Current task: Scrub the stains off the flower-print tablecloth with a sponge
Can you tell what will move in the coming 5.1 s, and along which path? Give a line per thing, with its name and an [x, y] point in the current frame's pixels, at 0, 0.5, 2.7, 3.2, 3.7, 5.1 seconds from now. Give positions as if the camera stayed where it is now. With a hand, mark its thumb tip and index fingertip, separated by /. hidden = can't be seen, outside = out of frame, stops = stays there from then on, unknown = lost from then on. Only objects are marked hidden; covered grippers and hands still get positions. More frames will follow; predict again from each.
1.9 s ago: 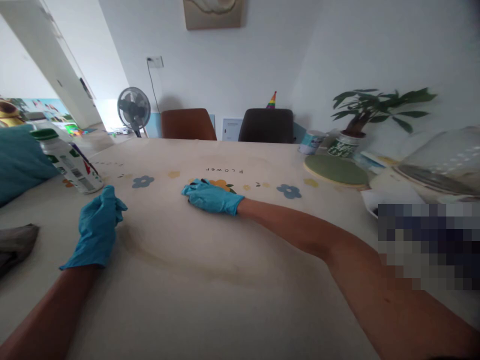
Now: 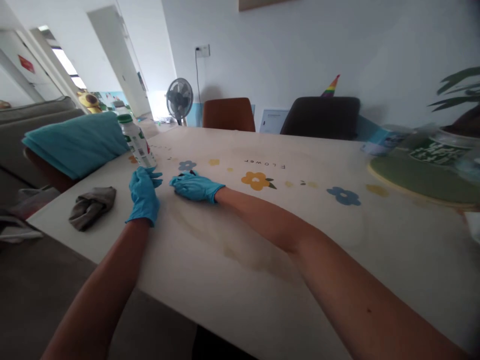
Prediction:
black scrubbing sponge: [184, 183] [241, 245] [348, 192] [370, 285] [355, 201] [254, 252]
left hand: [140, 171]/[151, 171] [152, 169]/[163, 173] [354, 191]/[355, 188] [372, 306]/[401, 293] [365, 204]/[363, 197] [256, 259]/[258, 261]
right hand: [177, 190]/[171, 189] [243, 272]/[218, 260] outside/[433, 250] outside/[430, 232] outside/[428, 243] outside/[461, 269]

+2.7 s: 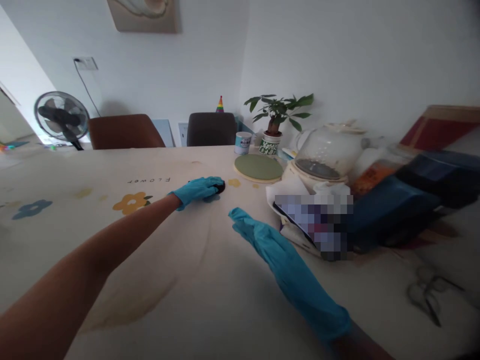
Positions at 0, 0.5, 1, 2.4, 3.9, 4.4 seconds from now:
black scrubbing sponge: [215, 187] [207, 266] [218, 193] [119, 284] [203, 170] [215, 242]
left hand: [215, 185]/[221, 181] [205, 284]/[228, 260] [220, 194]/[224, 188] [116, 293]/[130, 290] [209, 172]/[210, 167] [219, 257]/[238, 242]
right hand: [263, 230]/[234, 220] [257, 231]/[228, 208] [259, 228]/[228, 217] [259, 233]/[231, 231] [253, 240]/[241, 220] [262, 222]/[245, 205]

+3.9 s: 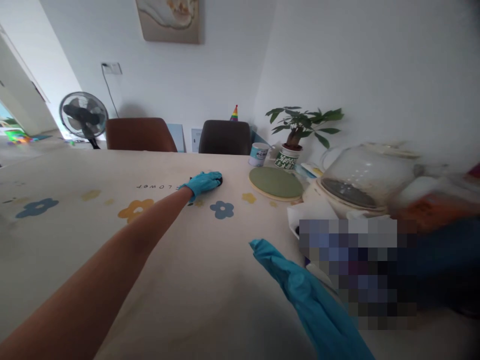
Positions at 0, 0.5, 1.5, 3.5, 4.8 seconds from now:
black scrubbing sponge: [215, 181] [226, 272] [172, 178] [152, 177] [64, 193]
left hand: [220, 183]/[221, 178] [230, 293]/[253, 275] [178, 177]/[177, 173] [165, 181]/[161, 173] [68, 189]/[67, 185]
right hand: [275, 280]/[258, 249] [294, 264]/[264, 232] unknown

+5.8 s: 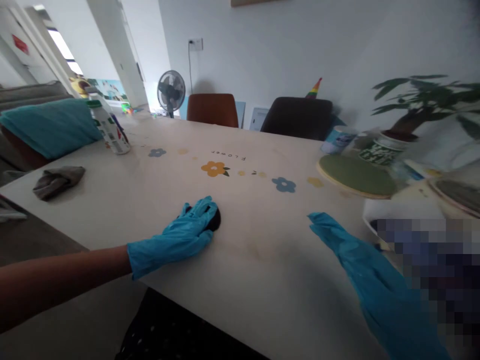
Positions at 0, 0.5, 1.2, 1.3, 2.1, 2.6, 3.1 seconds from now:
black scrubbing sponge: [209, 218] [282, 238] [275, 163] [277, 165] [262, 249] [256, 198] [252, 152]
left hand: [205, 233]/[215, 206] [288, 252]/[297, 236] [286, 168]/[282, 160] [287, 169]/[286, 163] [262, 266]/[281, 280] [256, 203]/[264, 203] [259, 149]/[258, 152]

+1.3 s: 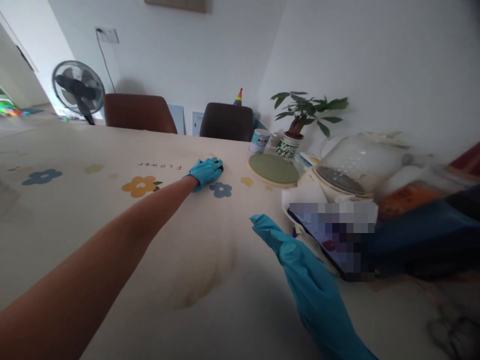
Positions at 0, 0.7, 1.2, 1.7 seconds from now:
black scrubbing sponge: [215, 168] [201, 272] [194, 210] [188, 158]
left hand: [224, 171]/[223, 165] [201, 296]/[223, 303] [194, 216]/[204, 212] [194, 155]/[194, 158]
right hand: [281, 245]/[259, 222] [284, 231]/[264, 212] [278, 239]/[257, 223] [264, 267]/[254, 258]

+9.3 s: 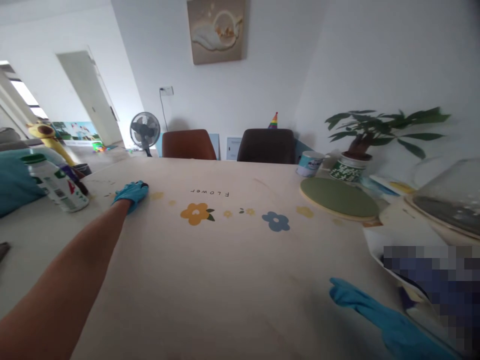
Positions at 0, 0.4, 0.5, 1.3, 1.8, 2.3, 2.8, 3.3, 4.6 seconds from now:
black scrubbing sponge: [184, 192] [154, 208] [169, 221] [291, 275] [265, 196] [255, 188] [283, 252] [268, 329] [134, 260]

